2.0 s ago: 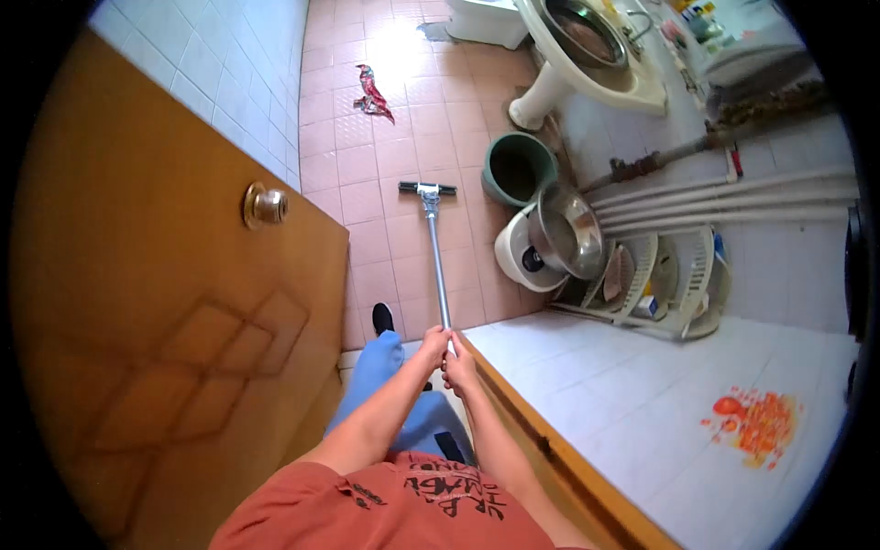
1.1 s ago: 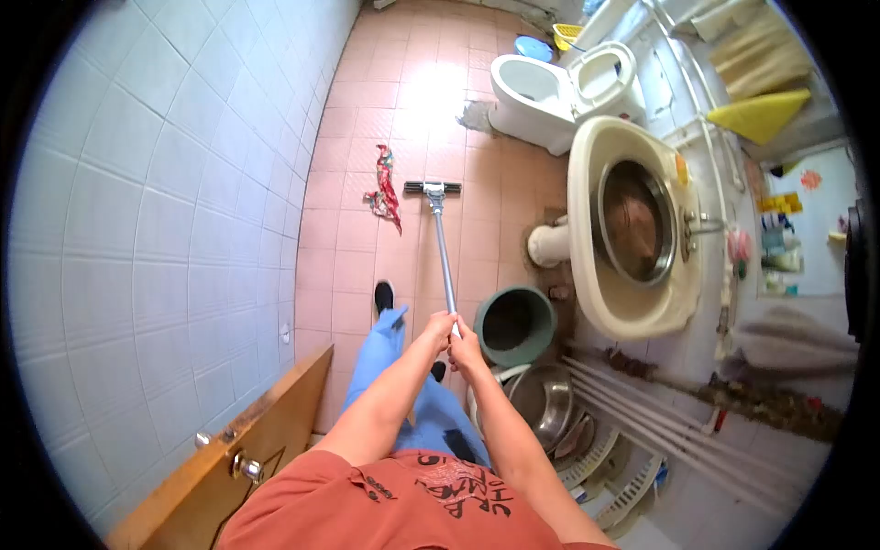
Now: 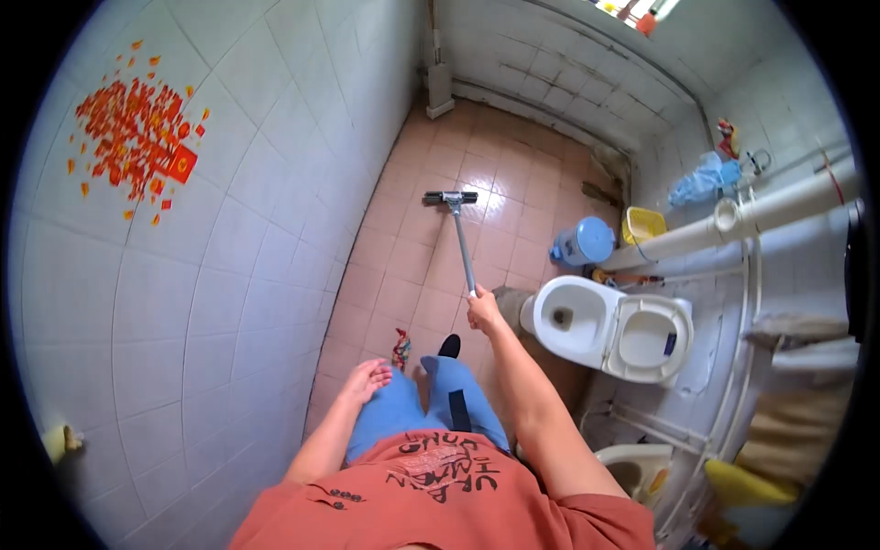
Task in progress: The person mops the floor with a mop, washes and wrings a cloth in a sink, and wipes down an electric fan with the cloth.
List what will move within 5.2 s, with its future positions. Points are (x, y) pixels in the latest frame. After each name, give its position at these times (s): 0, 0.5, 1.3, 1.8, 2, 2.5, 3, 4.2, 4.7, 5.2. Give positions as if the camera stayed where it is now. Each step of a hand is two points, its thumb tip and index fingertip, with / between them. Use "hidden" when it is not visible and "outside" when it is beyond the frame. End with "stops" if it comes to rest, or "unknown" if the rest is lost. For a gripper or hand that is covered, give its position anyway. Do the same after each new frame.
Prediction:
sponge mop with metal handle: (461, 238) (462, 111) (416, 68) (450, 100) stops
left hand: (375, 359)/(383, 357) (356, 239)/(364, 241) (391, 259)/(394, 254) (454, 328)/(454, 323) (439, 376)/(437, 367) (459, 519)/(444, 510) (469, 514)/(460, 511) (424, 533)/(423, 529) outside outside
right hand: (467, 293)/(473, 279) (495, 113)/(498, 111) (400, 1)/(407, 2) (452, 181)/(449, 183) (403, 264)/(395, 274) (387, 249)/(390, 247) (300, 429)/(303, 433) outside outside outside

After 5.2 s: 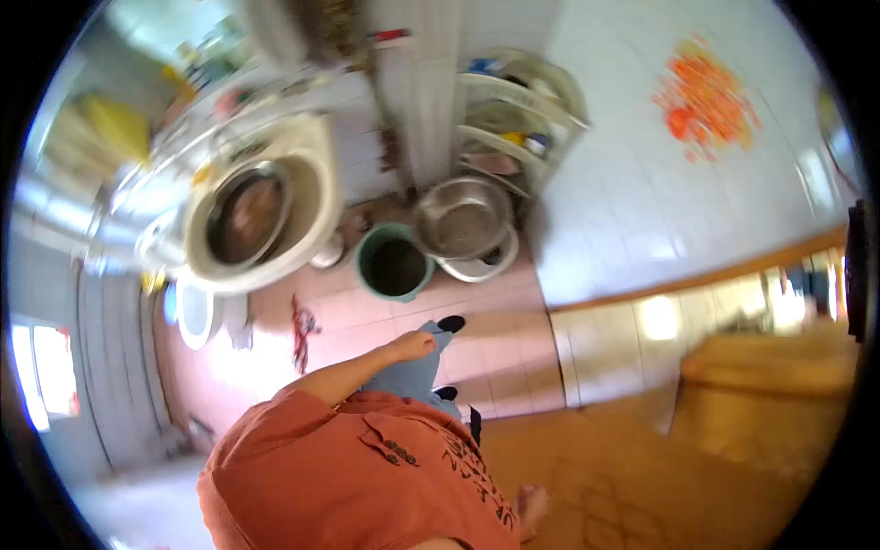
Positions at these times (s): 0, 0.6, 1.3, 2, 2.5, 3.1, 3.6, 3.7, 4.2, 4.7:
pink cloth: (256, 210) (256, 210) (253, 217) (249, 233) (226, 209) (250, 220) (230, 211) (243, 218) stops
wooden door with diamond pattern: (605, 488) (546, 448) (546, 448) hidden hidden hidden hidden hidden hidden hidden
left hand: (430, 347)/(431, 347) (235, 259)/(224, 242) (248, 237)/(248, 227) (243, 240)/(242, 249) (228, 209)/(237, 206) (234, 218)/(243, 224) (244, 212)/(251, 210) (242, 213)/(248, 210) (231, 207)/(242, 211) (240, 210)/(247, 211)
right hand: (529, 484)/(528, 490) (366, 338)/(371, 326) (295, 282)/(301, 274) (254, 229)/(252, 215) (199, 225)/(207, 221) (259, 212)/(259, 204) (210, 212)/(215, 209) (236, 205)/(242, 206) (247, 215)/(251, 211) (238, 201)/(244, 205)

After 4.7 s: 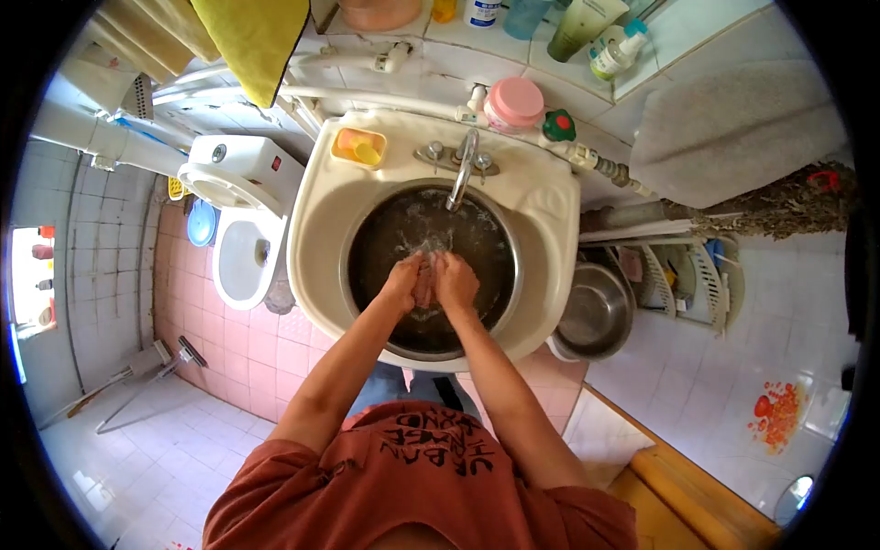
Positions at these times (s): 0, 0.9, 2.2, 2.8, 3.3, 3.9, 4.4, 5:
pink cloth: (428, 276) (430, 266) (430, 287) (437, 270) (427, 277) (437, 266) (409, 274) (421, 282)
left hand: (421, 253)/(430, 257) (419, 250)/(431, 252) (414, 264)/(415, 261) (398, 259)/(391, 250) (375, 304)/(381, 281) (407, 289)/(408, 258) (401, 241)/(421, 247) (418, 251)/(424, 278)
right hand: (435, 255)/(439, 259) (406, 283)/(415, 279) (462, 279)/(468, 283) (501, 263)/(504, 247) (491, 295)/(489, 289) (469, 274)/(462, 244) (419, 283)/(419, 268) (434, 241)/(444, 250)

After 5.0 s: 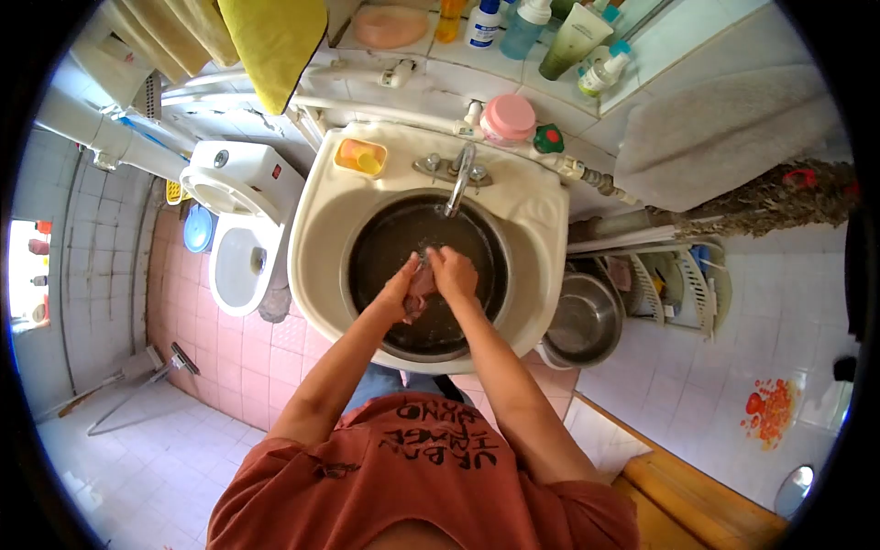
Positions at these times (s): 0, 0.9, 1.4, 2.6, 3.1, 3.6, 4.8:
pink cloth: (419, 286) (418, 278) (441, 286) (440, 233) (433, 216) (438, 228) (441, 241)
left hand: (417, 255)/(422, 281) (425, 272)/(435, 270) (448, 284)/(448, 287) (425, 214)/(446, 213) (422, 203)/(444, 201) (438, 225)/(442, 226) (429, 216)/(444, 224)
right hand: (432, 247)/(441, 256) (430, 279)/(433, 274) (447, 251)/(430, 237) (484, 184)/(486, 169) (450, 219)/(463, 191) (440, 215)/(450, 212) (450, 205)/(455, 204)

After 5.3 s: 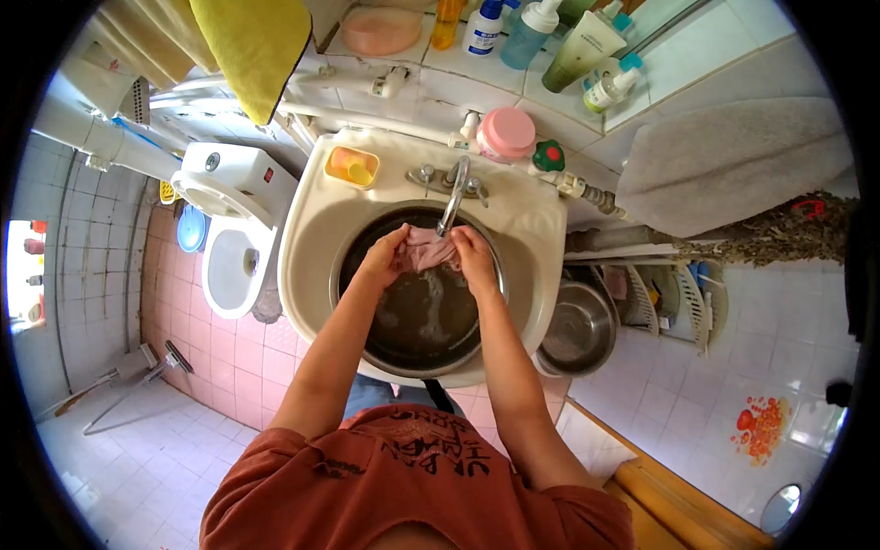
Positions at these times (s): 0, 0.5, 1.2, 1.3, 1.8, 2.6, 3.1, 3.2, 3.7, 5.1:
pink cloth: (429, 249) (421, 264) (415, 253) (414, 252) (424, 241) (427, 248) (446, 286) (442, 286) (442, 300) (447, 311)
left hand: (403, 226)/(417, 231) (421, 229)/(430, 239) (380, 232)/(397, 235) (381, 242)/(396, 243) (413, 232)/(427, 229) (430, 248)/(445, 247) (461, 301)/(459, 298) (457, 303)/(452, 303) (449, 309)/(448, 309) (452, 317)/(438, 311)
right hand: (453, 230)/(447, 234) (422, 236)/(430, 229) (444, 228)/(441, 221) (451, 224)/(450, 213) (440, 255)/(433, 234) (456, 209)/(469, 215) (448, 258)/(437, 253) (443, 260)/(434, 257) (452, 282)/(431, 273) (460, 287)/(450, 289)

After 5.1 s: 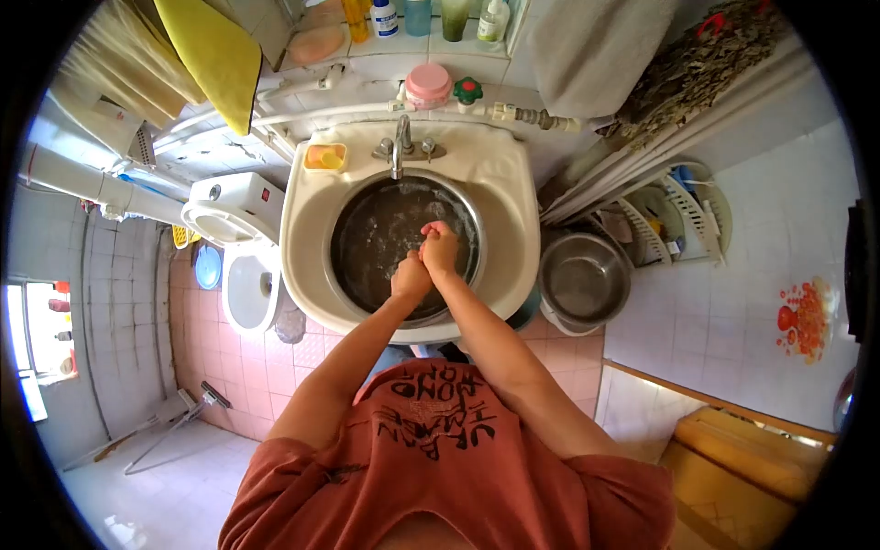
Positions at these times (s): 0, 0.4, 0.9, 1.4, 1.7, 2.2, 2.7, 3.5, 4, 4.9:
pink cloth: (425, 252) (429, 270) (404, 255) (354, 225) (520, 336) (655, 480) (678, 497) (727, 476) (746, 456) (783, 407)
wooden door with diamond pattern: (701, 529) (701, 529) (701, 529) (701, 529) (701, 529) (701, 529) outside outside outside hidden
left hand: (430, 257)/(419, 257) (433, 279)/(418, 272) (396, 271)/(392, 244) (340, 233)/(350, 224) (515, 366)/(530, 330) (663, 482)/(664, 471) (693, 486)/(686, 497) (735, 468)/(731, 477) (751, 451)/(747, 458) (785, 397)/(785, 398)
right hand: (430, 227)/(421, 229) (442, 246)/(435, 246) (403, 224)/(406, 216) (411, 291)/(429, 270) (542, 360)/(552, 336) (666, 490)/(670, 478) (630, 523)/(628, 522) (698, 483)/(695, 481) (710, 472)/(704, 472) (785, 415)/(783, 413)

